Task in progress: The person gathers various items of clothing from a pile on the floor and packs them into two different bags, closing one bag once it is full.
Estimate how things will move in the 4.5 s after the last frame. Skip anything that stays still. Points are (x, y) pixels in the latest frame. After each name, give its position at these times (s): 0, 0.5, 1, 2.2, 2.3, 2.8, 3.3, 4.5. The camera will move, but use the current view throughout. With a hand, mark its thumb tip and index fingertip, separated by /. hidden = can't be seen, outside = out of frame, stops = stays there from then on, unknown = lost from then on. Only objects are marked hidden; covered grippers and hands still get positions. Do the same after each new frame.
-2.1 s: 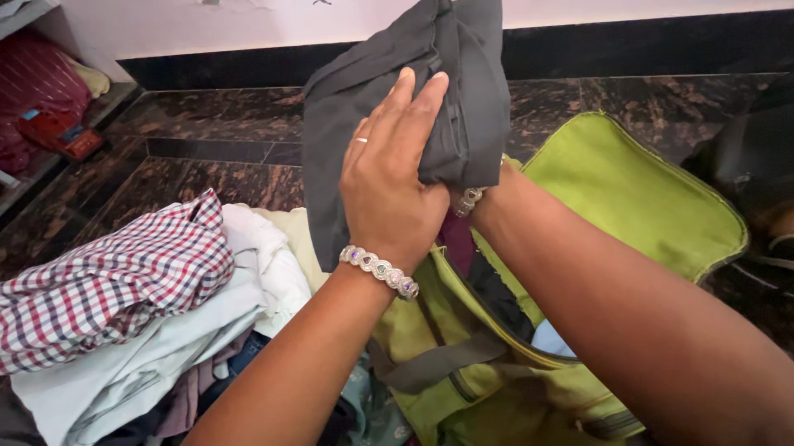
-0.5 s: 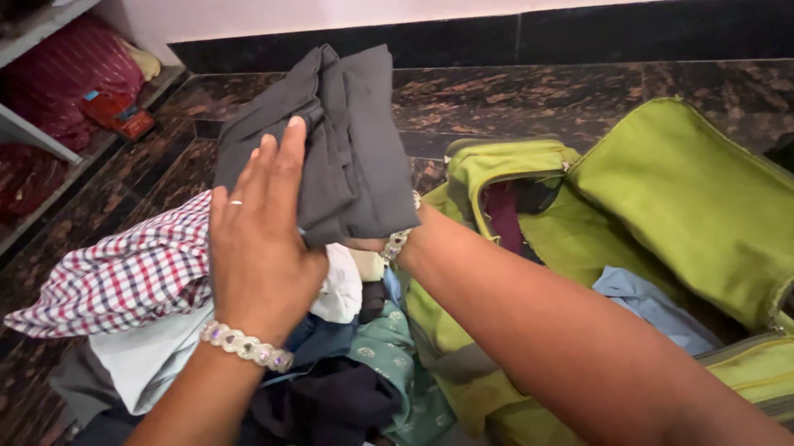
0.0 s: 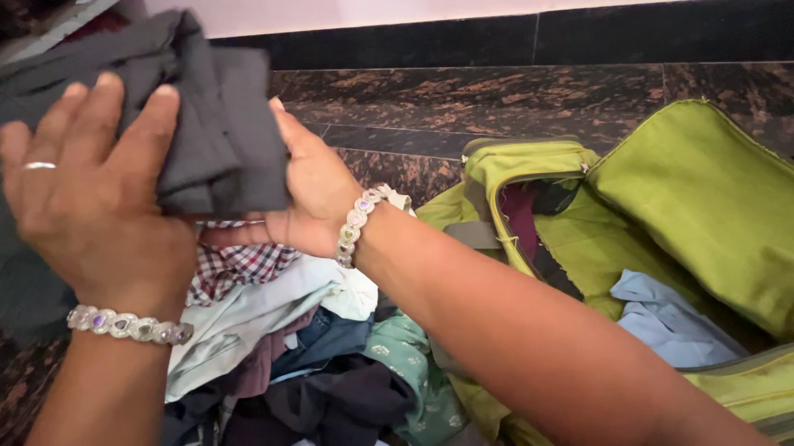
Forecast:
folded dark gray trousers: (155, 124) (162, 241) (202, 269) (227, 310) (232, 315) (221, 314) (181, 274) (230, 269)
left hand: (153, 190)/(168, 127) (219, 255)/(217, 193) (203, 219)/(167, 185) (246, 230)/(221, 226) (244, 230)/(217, 224) (241, 232)/(211, 221) (260, 209)/(234, 189) (509, 219)/(523, 182)
right hand: (275, 103)/(205, 132) (243, 219)/(257, 159) (227, 265)/(220, 217) (251, 259)/(257, 216) (253, 264)/(255, 218) (251, 267)/(252, 218) (288, 248)/(288, 207) (520, 236)/(516, 190)

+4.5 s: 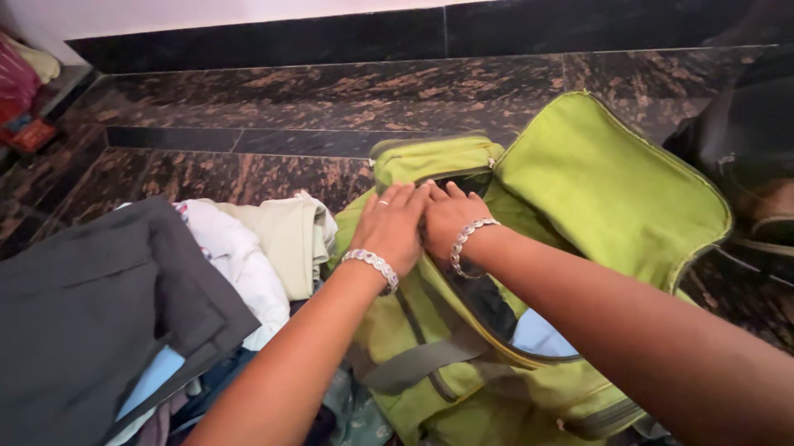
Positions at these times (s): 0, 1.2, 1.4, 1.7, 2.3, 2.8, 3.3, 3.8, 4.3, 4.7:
maroon garment: hidden (436, 208) (435, 207) (434, 207) (439, 196) (440, 188) (436, 174) (423, 144) (416, 145) (396, 188)
left hand: (410, 223)/(421, 183) (420, 244)/(428, 220) (417, 243)/(424, 220) (415, 241)/(421, 221) (412, 238)/(413, 201) (410, 222)/(405, 190) (409, 208)/(399, 176) (395, 186)/(383, 148) (389, 166)/(367, 136) (412, 244)/(370, 138)
right hand: (425, 238)/(419, 191) (423, 231)/(460, 212) (415, 225)/(433, 214) (412, 225)/(431, 218) (414, 207)/(433, 208) (421, 207)/(454, 190) (414, 200)/(440, 185) (402, 180)/(432, 160) (395, 145)/(427, 145) (377, 148)/(383, 166)

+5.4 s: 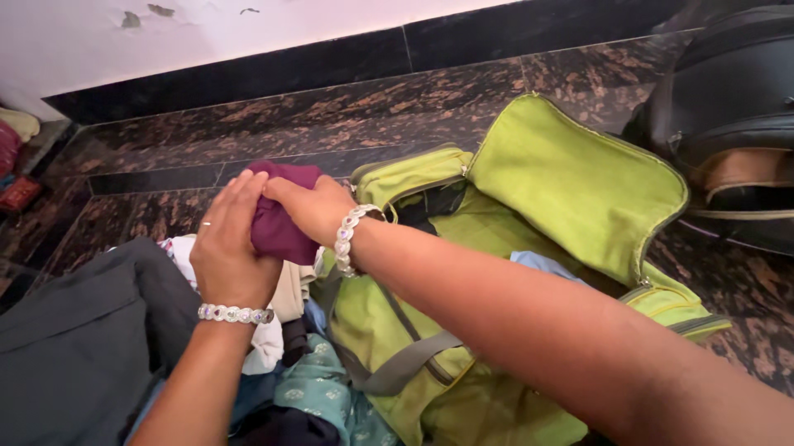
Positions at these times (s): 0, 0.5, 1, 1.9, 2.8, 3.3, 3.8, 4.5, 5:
maroon garment: (283, 213) (204, 220) (86, 275) outside outside outside (3, 388) (42, 389) (18, 430)
left hand: (274, 231)/(263, 177) (204, 229)/(191, 180) (99, 267)/(71, 227) outside outside outside (7, 359)/outside (50, 358)/outside (25, 413)/(12, 358)
right hand: (268, 183)/(303, 195) (202, 205)/(221, 158) (95, 274)/(54, 213) (1, 376)/outside (79, 395)/(39, 333) (85, 394)/(64, 340) (97, 391)/(68, 332) (107, 395)/(79, 338) (116, 392)/(84, 341)

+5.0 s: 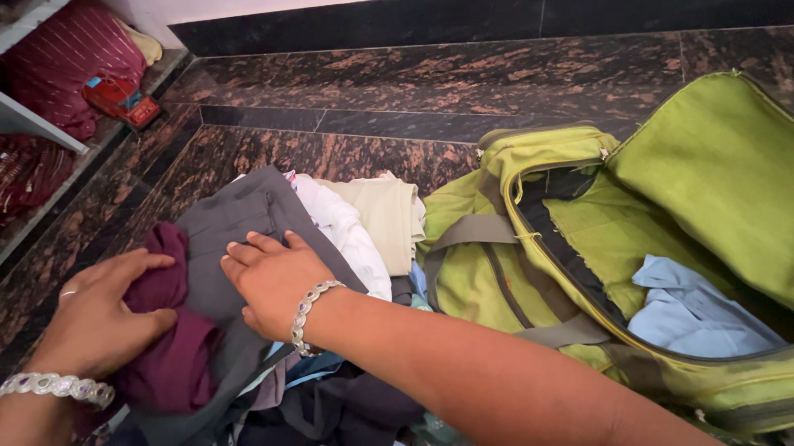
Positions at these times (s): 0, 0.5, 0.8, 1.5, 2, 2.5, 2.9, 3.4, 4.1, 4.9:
maroon garment: (164, 328) (167, 338) (174, 338) (159, 380) (142, 339) (42, 345) (3, 390) outside outside outside
left hand: (171, 315)/(162, 262) (155, 280)/(159, 261) (186, 283)/(144, 245) (162, 337)/(118, 298) (202, 341)/(58, 327) (62, 368)/outside (16, 421)/outside outside/(26, 422) outside/(144, 442) outside
right hand: (253, 316)/(230, 261) (243, 314)/(197, 250) (241, 319)/(201, 260) (248, 321)/(200, 270) (235, 308)/(203, 258) (179, 333)/(115, 302) (118, 384)/(53, 343) (119, 437)/(60, 399) outside/(73, 431) outside/(94, 432)

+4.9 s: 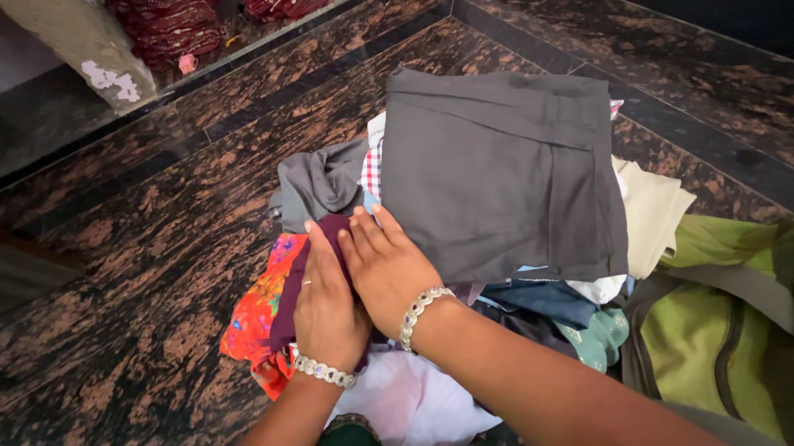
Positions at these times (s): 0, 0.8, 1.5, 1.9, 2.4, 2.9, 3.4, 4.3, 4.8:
maroon garment: (313, 285) (344, 321) (346, 305) (322, 311) stops
left hand: (360, 281)/(308, 225) (341, 282)/(321, 225) (338, 249)/(341, 235) (292, 185)/(291, 200) (337, 227)/(318, 221) (354, 226)/(317, 233) (351, 227)/(347, 181) (351, 220)/(349, 180) (337, 208)/(340, 203)
right hand: (361, 276)/(347, 228) (344, 274)/(343, 229) (354, 283)/(353, 242) (357, 283)/(353, 240) (357, 286)/(344, 241) (350, 287)/(339, 244) (346, 282)/(341, 243) stops

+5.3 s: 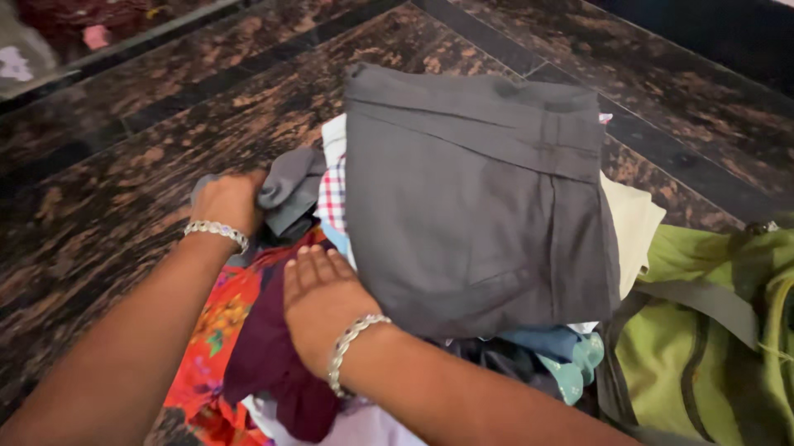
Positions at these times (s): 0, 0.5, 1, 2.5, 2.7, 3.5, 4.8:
crumpled gray garment: (279, 196) (219, 196) (34, 297) hidden outside (132, 321) (225, 310)
left hand: (251, 203)/(263, 179) (166, 203)/(168, 162) outside unknown
right hand: (303, 307)/(295, 259) (294, 325)/(280, 248) (222, 328)/(301, 188) (244, 170)/(323, 101) (261, 184)/(286, 134) (240, 302)/(253, 287) (304, 328)/(297, 272)

